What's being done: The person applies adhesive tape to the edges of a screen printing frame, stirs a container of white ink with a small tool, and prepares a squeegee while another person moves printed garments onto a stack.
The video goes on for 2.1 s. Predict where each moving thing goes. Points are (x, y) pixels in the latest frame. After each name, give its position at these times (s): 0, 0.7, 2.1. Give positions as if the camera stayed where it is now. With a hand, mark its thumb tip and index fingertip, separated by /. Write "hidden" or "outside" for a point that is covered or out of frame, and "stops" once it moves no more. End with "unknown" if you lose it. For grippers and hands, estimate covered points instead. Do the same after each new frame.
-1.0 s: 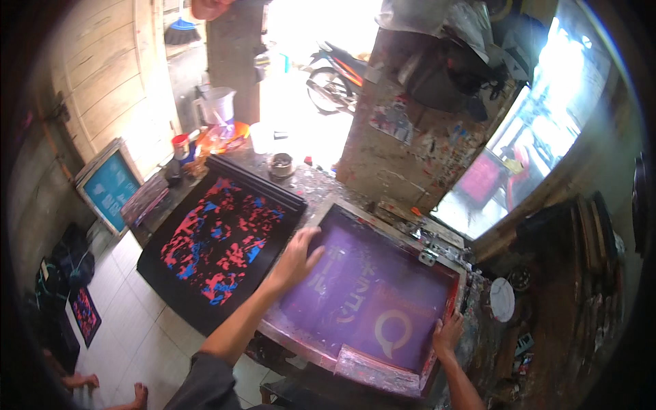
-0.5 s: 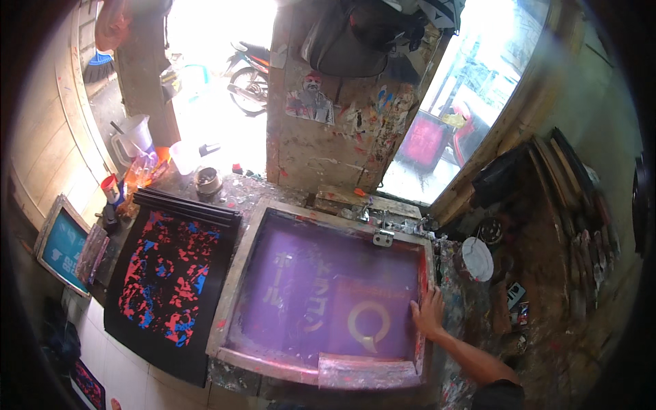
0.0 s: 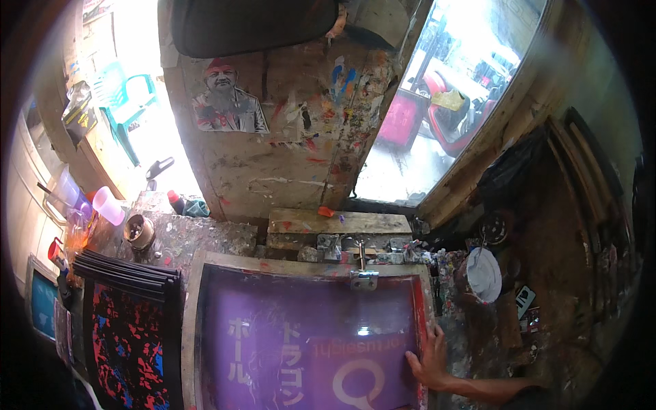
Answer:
left hand: (214, 406)/(210, 404) outside unknown
right hand: (410, 355)/(431, 324) (421, 310)/(448, 286) (415, 314)/(433, 293)

